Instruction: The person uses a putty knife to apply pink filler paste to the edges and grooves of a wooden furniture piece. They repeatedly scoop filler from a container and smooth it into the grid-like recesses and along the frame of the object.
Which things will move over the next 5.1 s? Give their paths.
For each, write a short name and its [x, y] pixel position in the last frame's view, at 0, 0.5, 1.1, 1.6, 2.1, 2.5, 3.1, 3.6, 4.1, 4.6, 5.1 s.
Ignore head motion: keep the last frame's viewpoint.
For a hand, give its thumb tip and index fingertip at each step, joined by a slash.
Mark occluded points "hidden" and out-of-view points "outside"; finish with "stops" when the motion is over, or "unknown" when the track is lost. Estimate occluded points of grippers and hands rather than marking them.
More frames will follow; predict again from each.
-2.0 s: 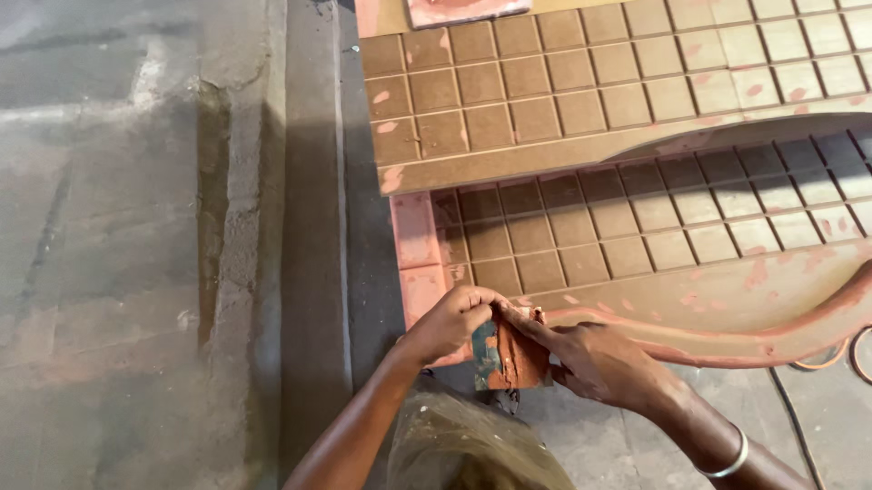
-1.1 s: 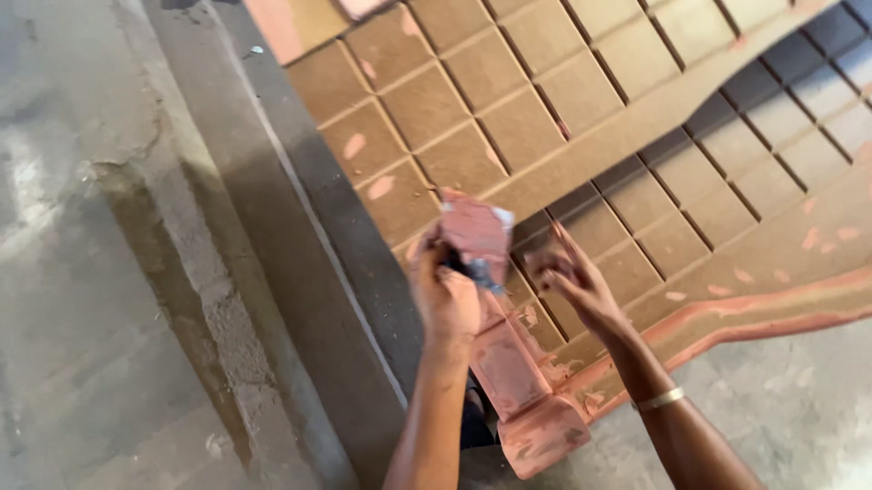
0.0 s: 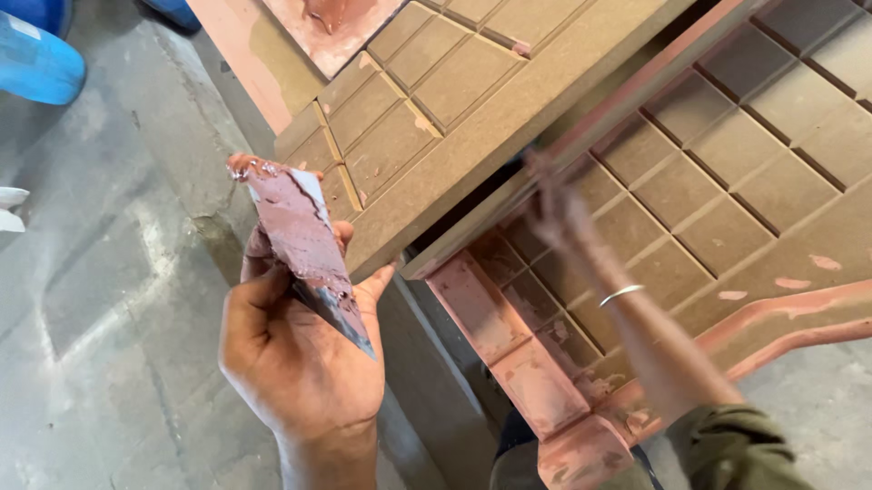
flat metal putty knife: [305, 248] [309, 217] [318, 196] [317, 174] [347, 187] [407, 210] [499, 276] [416, 399] [341, 353] [449, 279] [418, 262]
grid-grooved hinged wooden lid: [470, 88] [474, 83] [482, 84] [500, 65] [504, 67] [528, 59] [525, 78] stops
left hand: [265, 275]/[276, 206] [255, 249]/[269, 179] [254, 233]/[259, 178] [249, 209]/[263, 157] [293, 222]/[302, 178] [367, 242]/[370, 210] [459, 273]/[467, 257] [390, 368]/[415, 360] [327, 319]/[348, 323] [424, 239]/[451, 239] [417, 213]/[442, 227]
right hand: [523, 196]/[529, 155] [481, 270]/[453, 235] [425, 313]/[420, 264] [447, 283]/[461, 236] [441, 316]/[427, 281] [459, 285]/[460, 251] [604, 391]/[611, 321] [472, 449]/[409, 411] [310, 445]/[279, 403] [364, 350]/[396, 310] [367, 268]/[400, 268]

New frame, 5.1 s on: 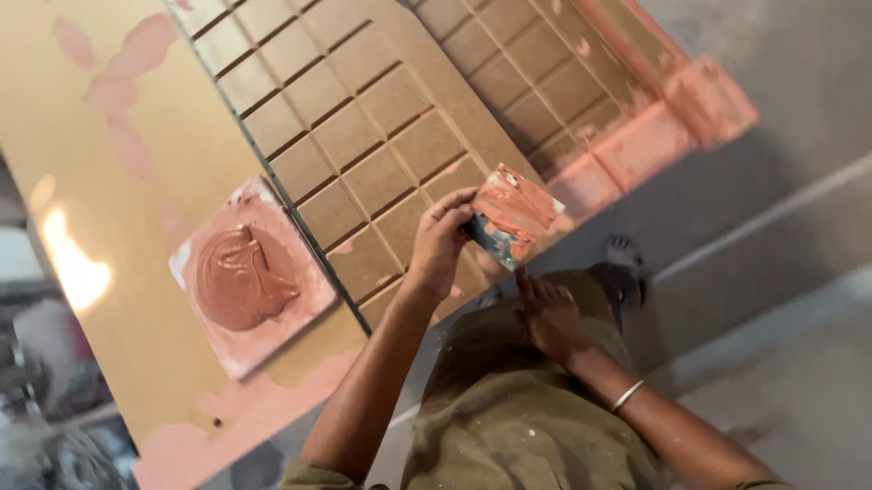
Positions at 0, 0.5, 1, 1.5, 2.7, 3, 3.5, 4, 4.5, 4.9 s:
flat metal putty knife: [514, 216] [473, 258] [465, 273] [430, 268] [387, 363] [470, 424] [452, 429] [494, 350] [608, 269] [613, 260]
left hand: [467, 211]/[482, 193] [430, 252]/[447, 233] [425, 263]/[448, 245] [398, 271]/[418, 249] [358, 352]/[376, 329] [440, 417]/[456, 384] [423, 435]/[434, 404] [458, 350]/[471, 326] [553, 270]/[561, 248] [568, 273]/[579, 249]
right hand: [517, 313]/[519, 269] [502, 310]/[513, 266] [491, 340]/[482, 296] [434, 361]/[431, 332] [477, 388]/[447, 348] [541, 414]/[491, 401] [459, 340]/[428, 314] [574, 295]/[553, 261] [627, 257]/[554, 239] [668, 273]/[586, 274]

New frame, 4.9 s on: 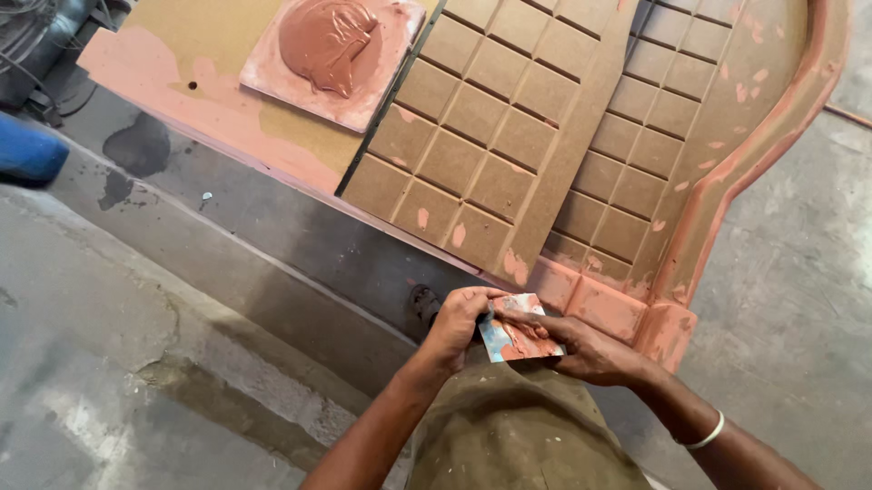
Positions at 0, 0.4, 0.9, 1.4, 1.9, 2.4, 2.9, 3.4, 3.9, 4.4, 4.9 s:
flat metal putty knife: [519, 328] [519, 325] [519, 327] [519, 329] [485, 301] [394, 138] [356, 68] [367, 54] [417, 234] [127, 218] [155, 234]
left hand: [491, 302]/[513, 300] [487, 300]/[509, 295] [491, 302]/[516, 288] [485, 307]/[513, 285] [447, 283]/[471, 263] [374, 164]/[374, 146] [340, 168]/[350, 158] [345, 231]/[350, 232] [373, 379]/[372, 373] [336, 407]/[339, 397] [268, 452]/[280, 444]
right hand: [534, 365]/[501, 311] [569, 397]/[522, 356] [575, 331]/[533, 269] [561, 362]/[538, 248] [529, 294]/[502, 221] [399, 180]/[401, 155] [381, 94]/[353, 67] [385, 75]/[375, 69] [443, 225]/[438, 224] [215, 226]/[216, 231] [195, 247]/[202, 248]

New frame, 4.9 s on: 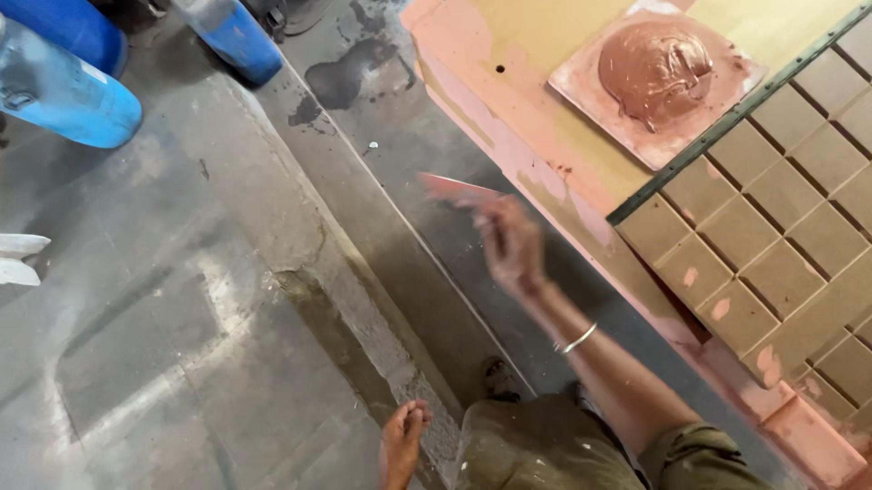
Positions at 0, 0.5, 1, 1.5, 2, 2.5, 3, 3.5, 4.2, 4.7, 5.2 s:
flat metal putty knife: [458, 192] [510, 334] [745, 430] [864, 442] [670, 298] [662, 273] [831, 218] outside outside [782, 272] [784, 360]
grid-grooved hinged wooden lid: [797, 218] [797, 218] [797, 218] outside outside outside outside outside outside outside outside
left hand: [418, 410]/[423, 407] [490, 400]/[494, 407] [611, 445]/[571, 420] [729, 360]/[727, 348] outside outside/[857, 328] outside outside outside outside outside
right hand: [489, 218]/[483, 219] [537, 341]/[533, 338] [771, 432]/[754, 416] outside/[858, 431] [696, 306]/[679, 293] [674, 288]/[662, 282] [783, 353]/[764, 345] outside outside [782, 282]/[777, 273] [794, 376]/[766, 362]

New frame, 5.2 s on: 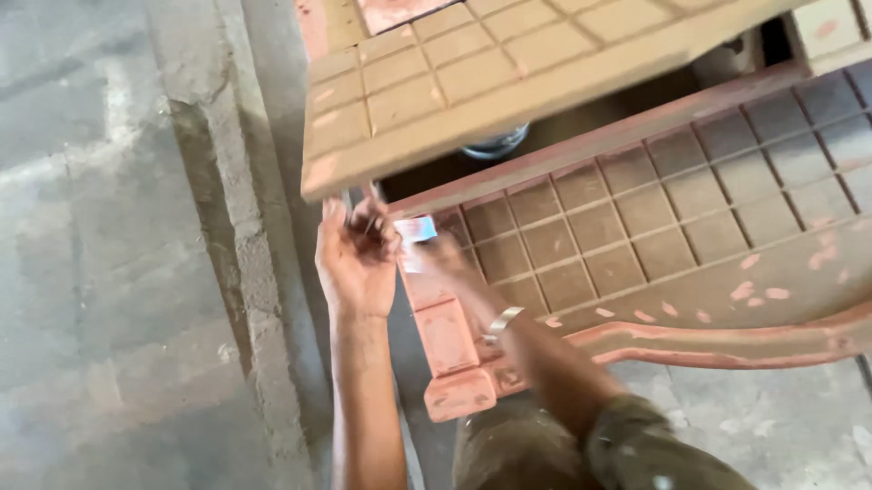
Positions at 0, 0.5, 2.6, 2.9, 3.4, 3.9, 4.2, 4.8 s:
flat metal putty knife: [416, 242] [806, 233] hidden outside outside outside [868, 40] [799, 87]
grid-grooved hinged wooden lid: [525, 68] [459, 117] [466, 126] stops
grid-grooved hinged wooden lid: [835, 30] [835, 30] outside outside outside outside outside outside
left hand: [330, 209]/[356, 214] [369, 241]/[386, 241] outside outside outside outside outside outside
right hand: [411, 254]/[404, 240] [830, 235]/[791, 215] outside outside outside outside [861, 52]/[857, 44] [801, 98]/[787, 87]

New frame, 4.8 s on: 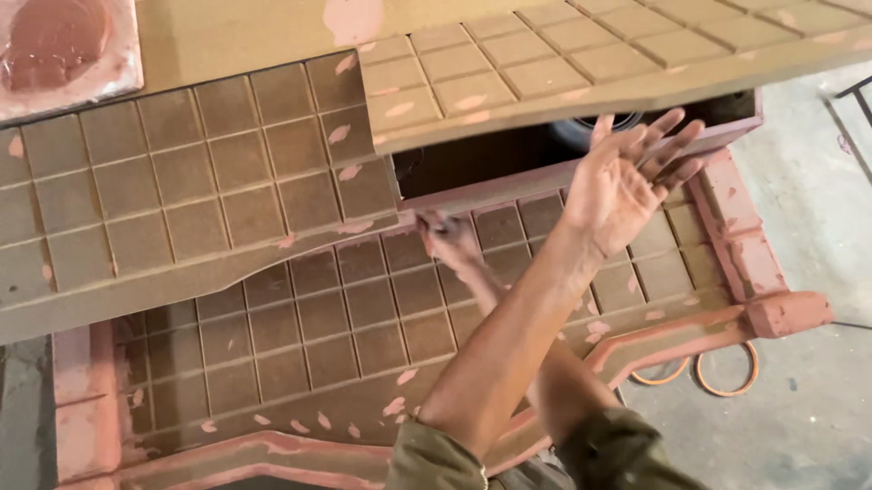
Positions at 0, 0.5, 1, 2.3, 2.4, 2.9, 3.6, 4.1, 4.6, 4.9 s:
flat metal putty knife: [431, 222] [647, 330] [551, 311] [427, 171] [439, 176] [425, 211] [546, 280] [275, 154] [35, 70] [56, 32]
grid-grooved hinged wooden lid: [620, 68] [582, 114] [592, 94] [523, 45] [521, 42] [542, 65] [586, 96] [513, 122] stops
left hand: [637, 135]/[613, 106] [574, 214]/[571, 207] [456, 199]/[459, 193] [438, 120]/[445, 98] [424, 116]/[444, 92] [497, 131]/[440, 129] [473, 202]/[475, 202] [301, 251]/[312, 238] outside [3, 102]/outside
right hand: [429, 233]/[425, 219] [656, 335]/[653, 316] [557, 310]/[544, 283] [450, 184]/[445, 163] [458, 185]/[454, 165] [422, 222]/[418, 202] [539, 263]/[532, 242] [275, 164]/[267, 134] [39, 74]/[38, 63] [53, 37]/[75, 45]

